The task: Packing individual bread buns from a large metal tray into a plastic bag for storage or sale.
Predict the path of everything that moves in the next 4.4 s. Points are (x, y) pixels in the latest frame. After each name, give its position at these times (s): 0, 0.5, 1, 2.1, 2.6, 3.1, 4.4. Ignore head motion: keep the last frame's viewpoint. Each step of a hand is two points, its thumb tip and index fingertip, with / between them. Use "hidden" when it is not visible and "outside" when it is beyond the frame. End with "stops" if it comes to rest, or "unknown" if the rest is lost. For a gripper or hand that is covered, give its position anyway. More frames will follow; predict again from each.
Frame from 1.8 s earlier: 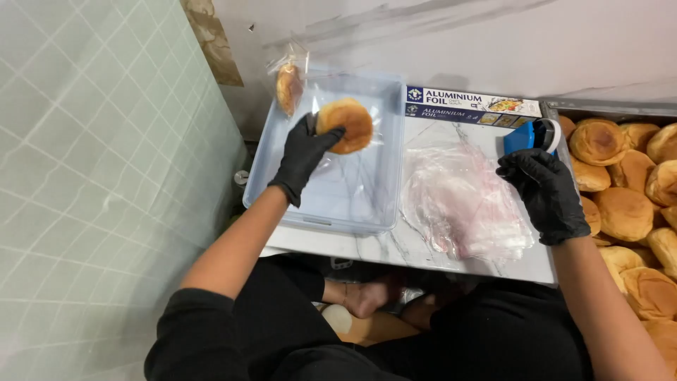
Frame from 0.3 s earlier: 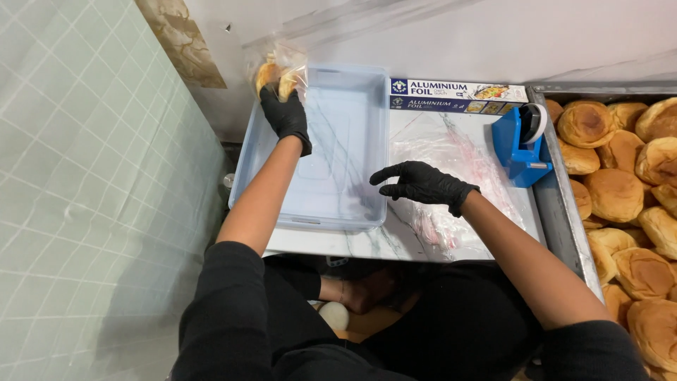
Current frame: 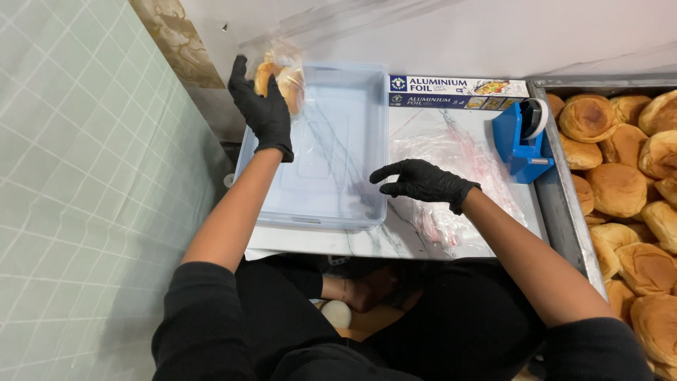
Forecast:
left hand: (271, 74)/(240, 58) (310, 111)/(317, 99) (294, 108)/(305, 92) (284, 115)/(309, 103) (295, 118)/(307, 101) (307, 108)/(307, 87) (308, 113)/(314, 81)
right hand: (377, 191)/(370, 181) (378, 190)/(371, 178) (380, 189)/(372, 179) (381, 187)/(373, 178) (381, 186)/(371, 177) (388, 184)/(376, 179) (392, 194)/(379, 182)

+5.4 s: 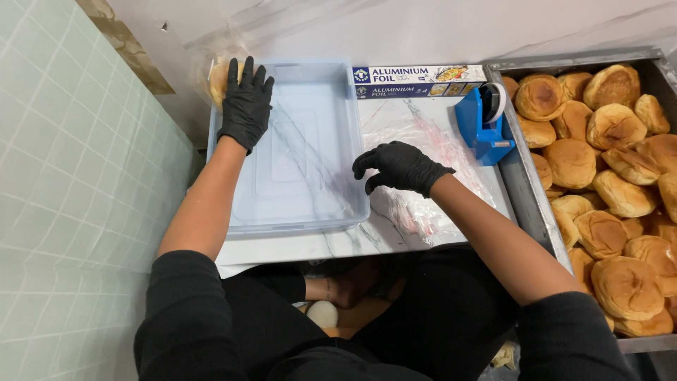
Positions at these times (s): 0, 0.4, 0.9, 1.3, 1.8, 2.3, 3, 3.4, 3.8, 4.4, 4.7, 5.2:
bread bun in sealed clear wrapper: (241, 76) (251, 90) stops
clear plastic bag: hidden hidden hidden (422, 164) (430, 164) (446, 174) (449, 178) (459, 175) (456, 185) (463, 193) (476, 202) (464, 202)
left hand: (270, 108)/(269, 77) (301, 148)/(301, 122) (351, 209)/(362, 188) (436, 203)/(446, 178) (434, 195)/(435, 170) (440, 185)/(427, 152) (430, 192)/(425, 145) (441, 199)/(438, 161) (438, 188)/(417, 159) (429, 186)/(430, 167) (434, 190)/(432, 169) (430, 182)/(429, 171)
right hand: (367, 189)/(360, 177) (366, 189)/(360, 176) (433, 154)/(433, 146) (442, 173)/(456, 141) (459, 144)/(462, 135) (464, 140)/(464, 127) (472, 149)/(491, 119) (476, 147)/(495, 110) (469, 155)/(482, 114) (465, 158)/(471, 122) (465, 160)/(465, 139) (457, 162)/(459, 144)

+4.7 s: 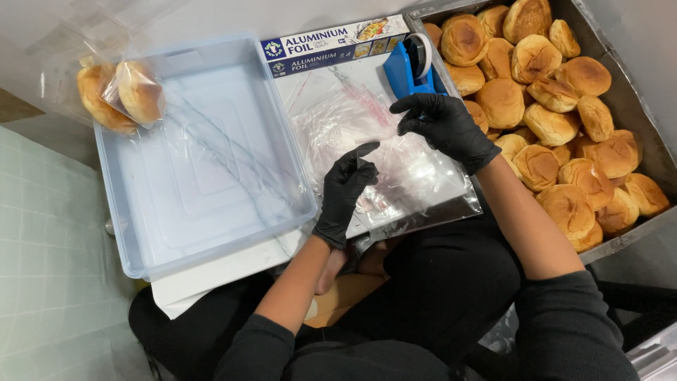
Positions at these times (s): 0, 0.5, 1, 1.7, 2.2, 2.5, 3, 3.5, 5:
clear plastic bag: (415, 180) (403, 183) (397, 184) (397, 191) (392, 184) (389, 186) (386, 184) (392, 159) (421, 201)
left hand: (375, 166)/(368, 144) (368, 160)/(365, 147) (365, 158)/(361, 150) (370, 167)/(361, 171) (363, 157)/(363, 174) (357, 154)/(359, 171) (361, 157)/(354, 148) (365, 161)/(362, 156) (309, 157)/(374, 149)
right hand: (399, 128)/(394, 105) (391, 132)/(389, 112) (393, 145)/(388, 121) (393, 150)/(390, 151) (390, 142)/(390, 131) (393, 145)/(391, 146) (398, 148)/(395, 144) (421, 107)/(421, 103) (414, 132)/(413, 130)

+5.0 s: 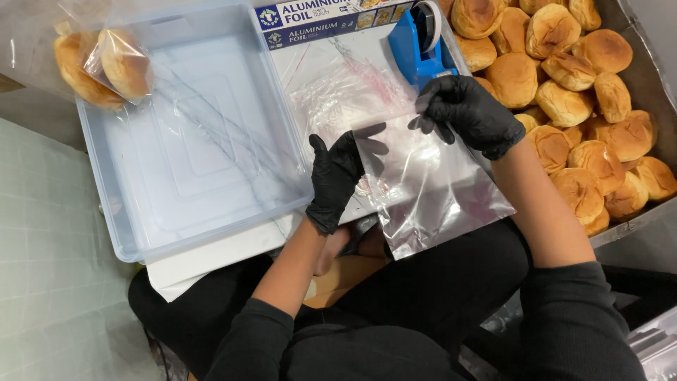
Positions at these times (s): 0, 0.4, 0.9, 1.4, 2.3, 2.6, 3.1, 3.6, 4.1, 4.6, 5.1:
clear plastic bag: (428, 185) (409, 188) (407, 185) (417, 184) (406, 173) (399, 177) (383, 178) (384, 178) (382, 181) (377, 184) (379, 175)
golden bread bun: (512, 80) (512, 80) (512, 80) (512, 80) (512, 80) (512, 80) (512, 80) (512, 80) (515, 79) (522, 4) outside
left hand: (308, 136)/(378, 127) (349, 148)/(371, 142) (359, 139)/(366, 139) (368, 147)/(371, 149) (364, 156)/(371, 163) (356, 159)/(367, 165) (350, 159)/(357, 164) (351, 162)/(359, 166) (346, 162)/(353, 162) (346, 164)/(354, 164) (348, 162)/(358, 167)
right hand: (421, 109)/(420, 107) (407, 126)/(405, 124) (410, 122)/(403, 113) (410, 115)/(404, 106) (402, 116)/(392, 107) (399, 122)/(388, 112) outside (505, 53)/(508, 51) (501, 72)/(532, 43) (539, 2)/outside outside

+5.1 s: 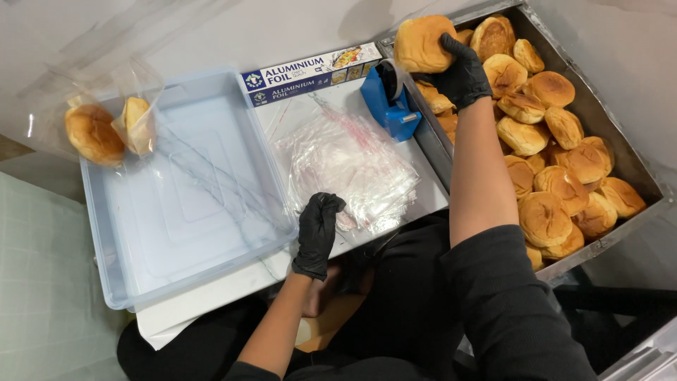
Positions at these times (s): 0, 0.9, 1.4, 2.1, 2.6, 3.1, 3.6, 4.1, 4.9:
clear plastic bag: (360, 212) (369, 212) (371, 209) (372, 206) (368, 206) (368, 209) (369, 208) stops
golden bread bun: (425, 44) (428, 53) (331, 116) (346, 155) (352, 163) (350, 165) (355, 171) (358, 176) (359, 184)
left hand: (330, 201)/(340, 206) (342, 193)/(353, 197) (345, 189)/(354, 198) (333, 185)/(344, 191) (326, 182)/(339, 194) (323, 182)/(335, 197) (324, 182)/(338, 198) (330, 185)/(334, 184) (331, 183)/(335, 180)
right hand: (443, 38)/(425, 34) (447, 32)/(439, 34) (346, 113)/(331, 85) (358, 142)/(341, 115) (362, 149)/(344, 135) (374, 179)/(342, 137) (367, 166)/(348, 146) (354, 166)/(341, 149) (367, 191)/(344, 167)

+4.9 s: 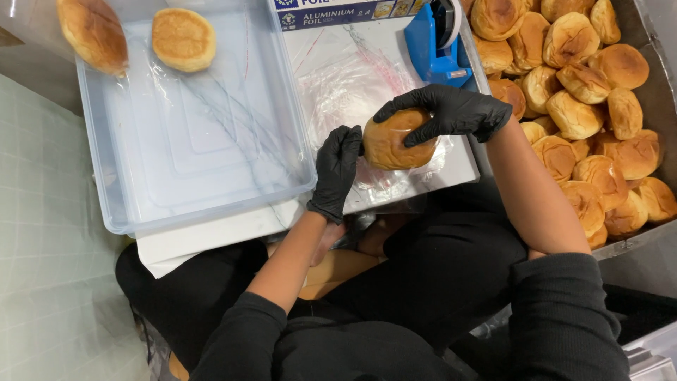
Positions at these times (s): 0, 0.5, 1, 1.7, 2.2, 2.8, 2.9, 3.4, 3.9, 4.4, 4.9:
clear plastic bag: (398, 164) (400, 161) (403, 110) (390, 105) (388, 103) (388, 102) (388, 103) (381, 108) (379, 117) (378, 122) (387, 121)
golden bread bun: (400, 139) (405, 145) (428, 71) (395, 92) (389, 103) (379, 111) (379, 112) (371, 116) (364, 128) (363, 133) (367, 135)
left hand: (355, 134)/(360, 132) (359, 133)/(365, 140) (323, 125)/(369, 114) (358, 133)/(355, 95) (362, 137)/(353, 100) (362, 135)/(352, 107) (362, 133)/(354, 106) (364, 130)/(354, 112) (368, 127)/(357, 119) (364, 129)/(357, 117) (358, 139)/(362, 118)
right hand: (400, 149)/(378, 117) (399, 148)/(381, 125) (444, 53)/(436, 25) (419, 71)/(413, 47) (396, 95)/(393, 61) (387, 100)/(399, 75) (387, 103)/(397, 79) (386, 112)/(394, 85) (381, 109)/(387, 91) (382, 103)/(388, 94) (455, 68)/(432, 51)

